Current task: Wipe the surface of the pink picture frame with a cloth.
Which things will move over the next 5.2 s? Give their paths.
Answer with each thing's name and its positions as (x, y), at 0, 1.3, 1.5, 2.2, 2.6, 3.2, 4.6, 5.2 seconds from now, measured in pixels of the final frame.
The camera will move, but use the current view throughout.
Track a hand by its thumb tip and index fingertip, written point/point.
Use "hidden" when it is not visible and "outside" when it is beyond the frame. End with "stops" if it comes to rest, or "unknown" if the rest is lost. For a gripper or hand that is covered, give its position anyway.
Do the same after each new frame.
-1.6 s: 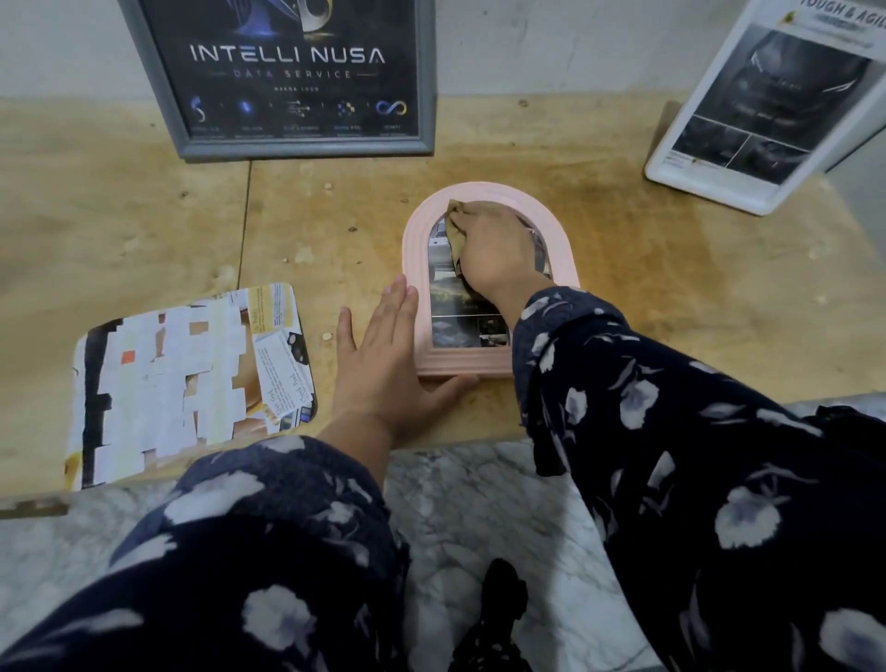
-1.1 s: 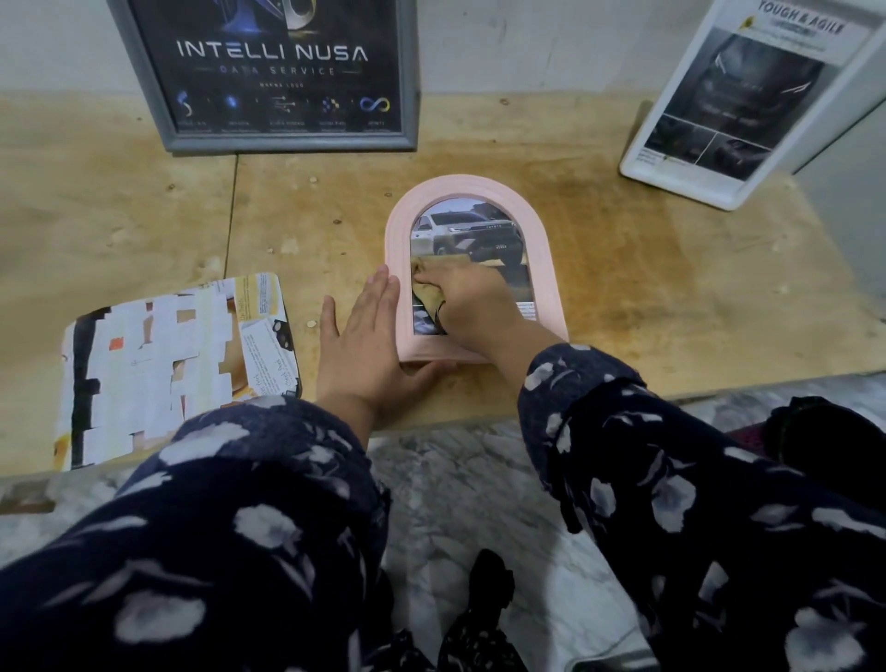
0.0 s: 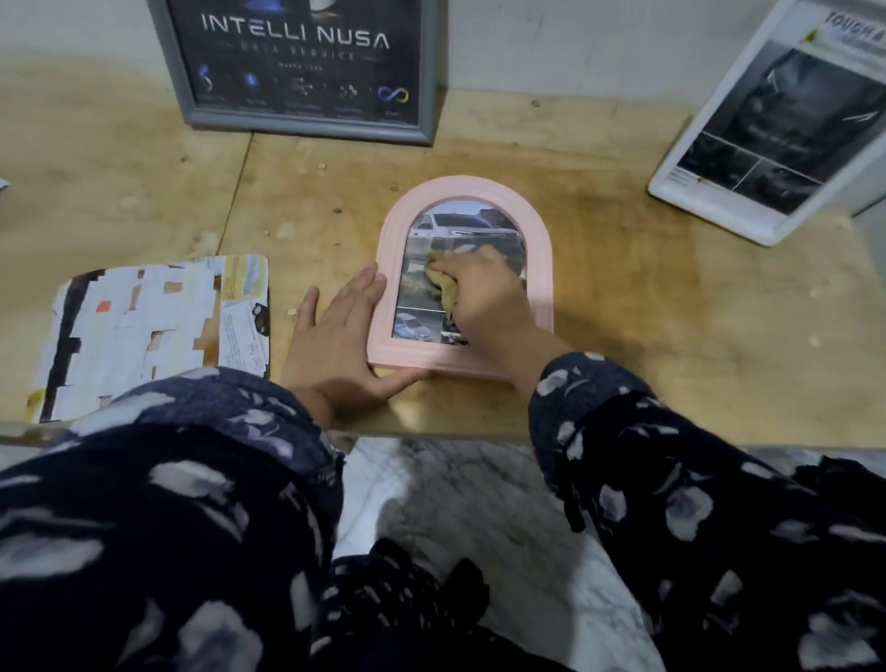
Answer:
pink arched picture frame: (462, 277) (462, 277) (462, 277) (462, 277) (462, 277) (462, 277) (465, 278) (295, 239)
tan wiping cloth: (442, 283) (482, 301) (481, 323) (491, 323) (475, 312) (429, 306) (521, 288) (370, 238)
left hand: (424, 365)/(381, 272) (425, 368)/(379, 271) (426, 370)/(380, 272) (426, 371)/(380, 270) (425, 367)/(380, 270) (424, 367)/(379, 272) (432, 344)/(382, 271) (177, 219)/(192, 235)
right hand: (449, 269)/(436, 259) (491, 286)/(479, 290) (488, 312)/(479, 315) (493, 330)/(500, 311) (476, 327)/(471, 308) (440, 326)/(422, 309) (528, 300)/(515, 286) (393, 225)/(356, 213)

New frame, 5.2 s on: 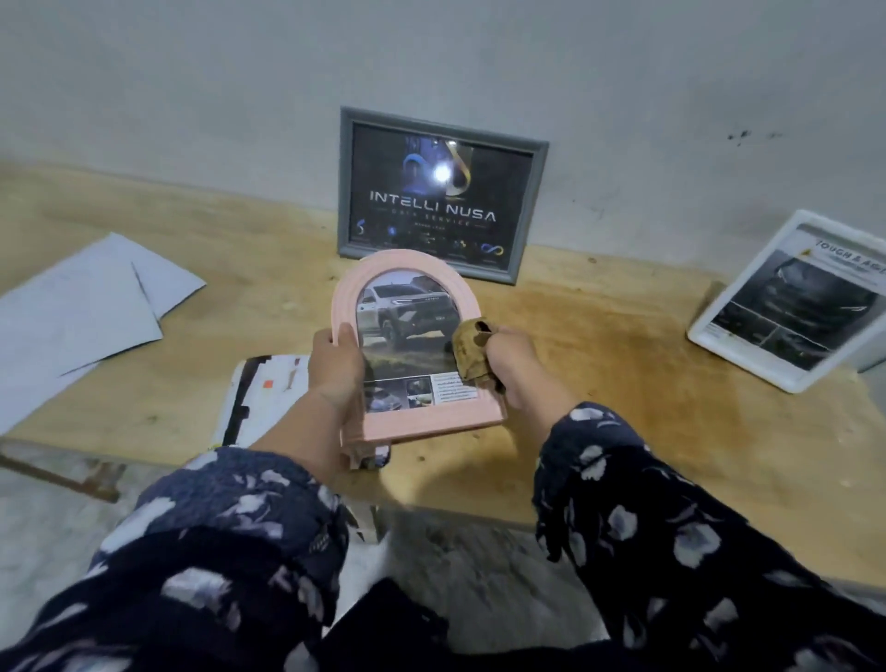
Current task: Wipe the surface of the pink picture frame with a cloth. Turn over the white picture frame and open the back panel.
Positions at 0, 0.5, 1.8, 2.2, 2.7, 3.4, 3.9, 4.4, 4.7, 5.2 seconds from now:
pink arched picture frame: (413, 346) (161, 327) (252, 259) (507, 240) (621, 235) (622, 224) stops
tan wiping cloth: (472, 352) (284, 273) hidden (269, 264) stops
white picture frame: (795, 301) (795, 301) (795, 301) (795, 301) (795, 301) (795, 301) (795, 301) (808, 293) (798, 289) (671, 266)
car advertisement print: (795, 301) (795, 301) (795, 301) (795, 301) (795, 301) (795, 301) (795, 301) (790, 294) (785, 288) (663, 267)
left hand: (339, 327)/(336, 335) (40, 340)/(67, 350) (149, 254)/(176, 272) (432, 210)/(437, 233) (563, 209)/(564, 225) (576, 208)/(550, 200) (693, 239)/(677, 221) (737, 288)/(709, 259) (735, 293)/(705, 268) (645, 173)/(617, 172)
right hand: (495, 346)/(466, 334) (296, 259)/(283, 257) (329, 237)/(321, 237) (584, 248)/(573, 241) (700, 252)/(688, 234) (683, 243)/(683, 217) (746, 310)/(737, 288) (837, 353)/(837, 340) (852, 328)/(834, 319) (723, 257)/(704, 250)

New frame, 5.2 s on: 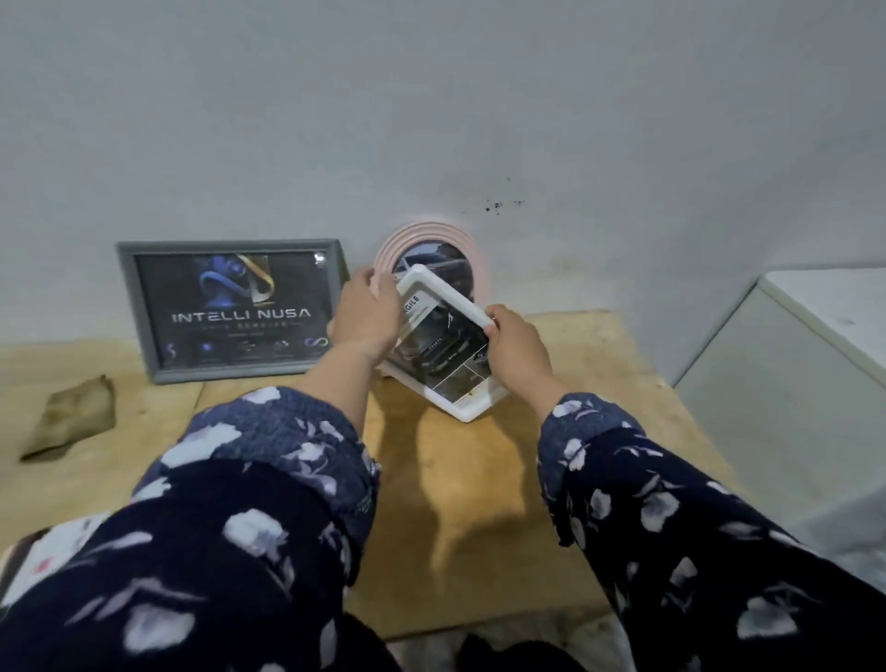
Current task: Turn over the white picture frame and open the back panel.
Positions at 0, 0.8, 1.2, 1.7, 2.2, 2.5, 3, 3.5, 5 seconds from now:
white picture frame: (440, 342) (378, 462) (381, 468) stops
left hand: (384, 270)/(375, 268) (282, 460)/(291, 458) (314, 499)/(291, 476) (361, 520)/(296, 464) (361, 517)/(294, 462) stops
right hand: (490, 322)/(478, 317) (396, 509)/(387, 491) (404, 497)/(389, 482) (324, 432)/(321, 408) (301, 432)/(312, 421) (303, 440)/(307, 426) (297, 435)/(304, 425) (348, 414)/(360, 414) (382, 449)/(394, 412)

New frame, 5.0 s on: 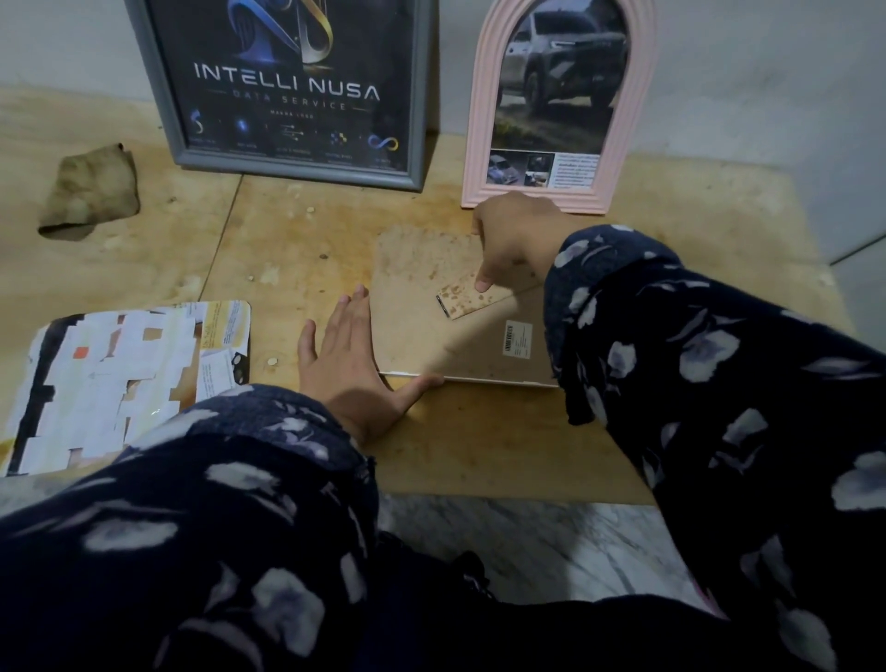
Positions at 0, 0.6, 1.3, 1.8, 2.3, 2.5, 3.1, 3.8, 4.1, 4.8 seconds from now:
brown back panel with stand: (471, 305) (469, 304) (463, 295) (631, 317) (665, 384) (690, 385) stops
car advertisement print: hidden hidden hidden (453, 315) (453, 315) (453, 315) (460, 312) (454, 302) (432, 247) (48, 244)
left hand: (436, 364)/(359, 283) (436, 367)/(360, 287) (426, 356)/(362, 281) (597, 386)/(549, 298) (627, 412)/(602, 343) (627, 411)/(600, 342) (463, 350)/(429, 289) (437, 347)/(398, 294) (362, 271)/(341, 256) outside
right hand: (470, 293)/(488, 250) (484, 284)/(477, 225) (487, 276)/(519, 210) (698, 312)/(751, 242) (718, 387)/(730, 359) (719, 388)/(723, 366) (534, 330)/(551, 278) (529, 296)/(528, 234) (523, 242)/(527, 167) outside

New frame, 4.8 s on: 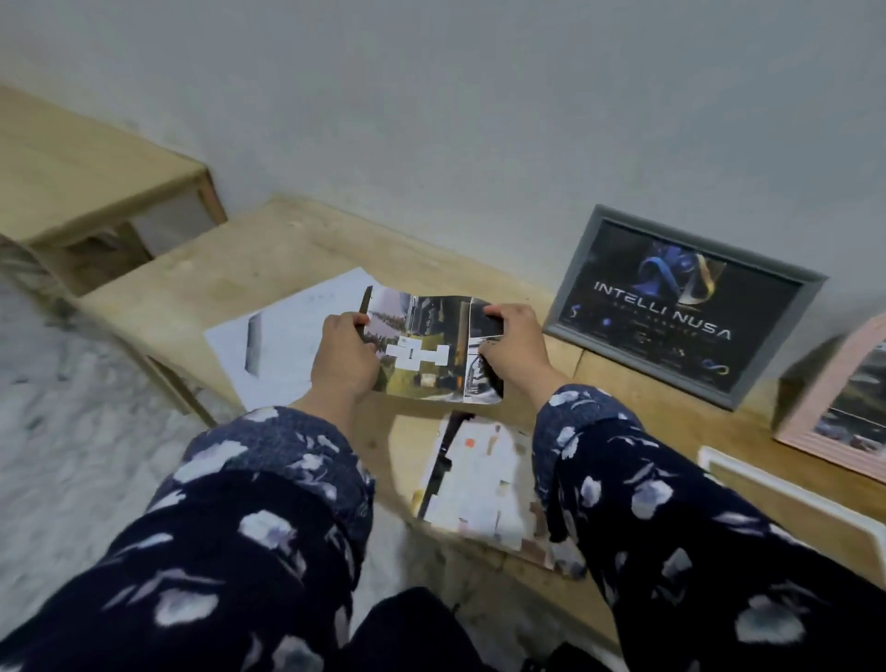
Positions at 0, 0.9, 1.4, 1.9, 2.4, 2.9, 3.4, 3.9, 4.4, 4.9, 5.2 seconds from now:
car advertisement print: (431, 348) (350, 374) (330, 343) stops
print covered with white paper strips: (491, 485) (491, 485) (491, 478) (497, 489) (551, 473) (766, 522) (803, 549) stops
left hand: (366, 341)/(362, 318) (307, 366)/(299, 347) (431, 423)/(421, 390) (460, 514)/(444, 484) (466, 468)/(491, 441) (678, 508)/(679, 465) (730, 553)/(714, 508) (789, 561)/(776, 516) outside outside outside/(866, 543)
right hand: (491, 345)/(487, 307) (385, 354)/(385, 332) (542, 449)/(541, 426) (542, 549)/(567, 490) (624, 527)/(616, 468) (857, 600)/(846, 539) (860, 616)/(858, 571) outside outside outside outside

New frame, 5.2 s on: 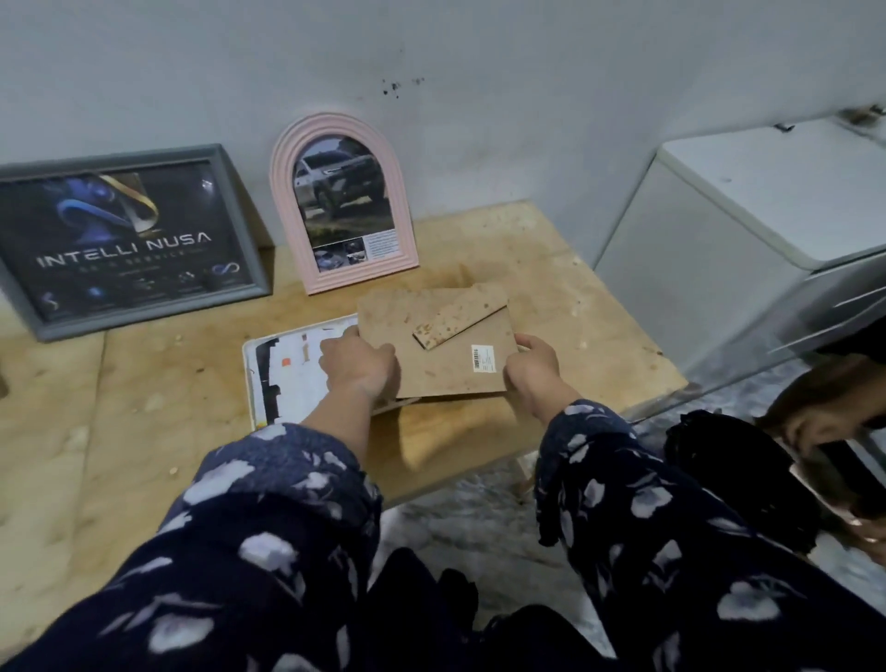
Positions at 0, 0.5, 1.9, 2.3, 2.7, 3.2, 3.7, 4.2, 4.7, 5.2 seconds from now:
brown back panel with stand: (436, 341) (333, 348) (334, 364) (335, 370) (338, 372) (338, 374) (339, 378) stops
left hand: (386, 341)/(363, 333) (294, 387)/(234, 352) (287, 409)/(240, 372) (289, 409)/(247, 379) (293, 410)/(259, 376) (293, 403)/(257, 375) (305, 404)/(271, 344) (304, 410)/(309, 346) (305, 406)/(305, 340) (302, 406)/(301, 343)
right hand: (516, 365)/(509, 340) (416, 354)/(408, 326) (418, 379)/(405, 343) (417, 371)/(409, 354) (414, 366)/(398, 345) (404, 375)/(382, 333) (402, 379)/(383, 336) (402, 369)/(359, 318) (393, 371)/(370, 323) (386, 365)/(382, 335)

